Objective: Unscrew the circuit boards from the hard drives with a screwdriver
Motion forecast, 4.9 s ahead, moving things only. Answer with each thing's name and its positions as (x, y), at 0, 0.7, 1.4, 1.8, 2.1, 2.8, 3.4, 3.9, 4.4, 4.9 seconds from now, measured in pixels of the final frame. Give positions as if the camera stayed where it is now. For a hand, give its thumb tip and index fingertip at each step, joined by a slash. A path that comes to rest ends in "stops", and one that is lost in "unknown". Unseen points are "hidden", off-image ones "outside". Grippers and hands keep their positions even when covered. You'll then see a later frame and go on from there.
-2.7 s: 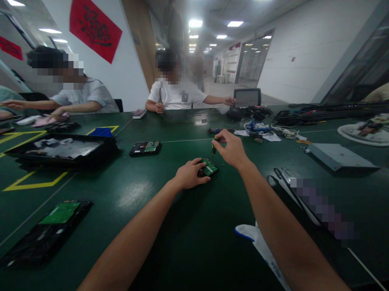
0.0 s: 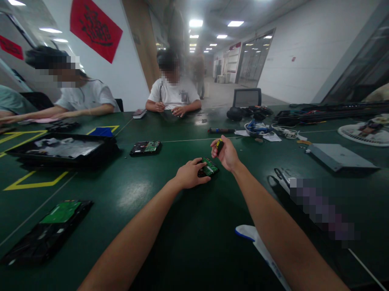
right hand: (222, 134)/(214, 144) (221, 135)/(214, 145) (214, 138)/(213, 144) (218, 137)/(214, 144) (215, 139)/(215, 143) stops

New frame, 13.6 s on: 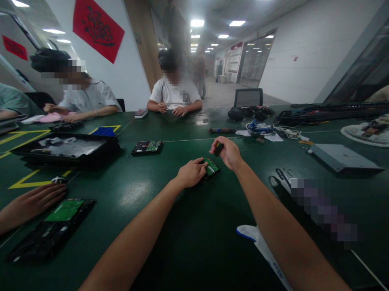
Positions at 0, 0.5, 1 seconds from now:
left hand: (206, 166)/(208, 163) (206, 166)/(208, 163) (211, 178)/(208, 163)

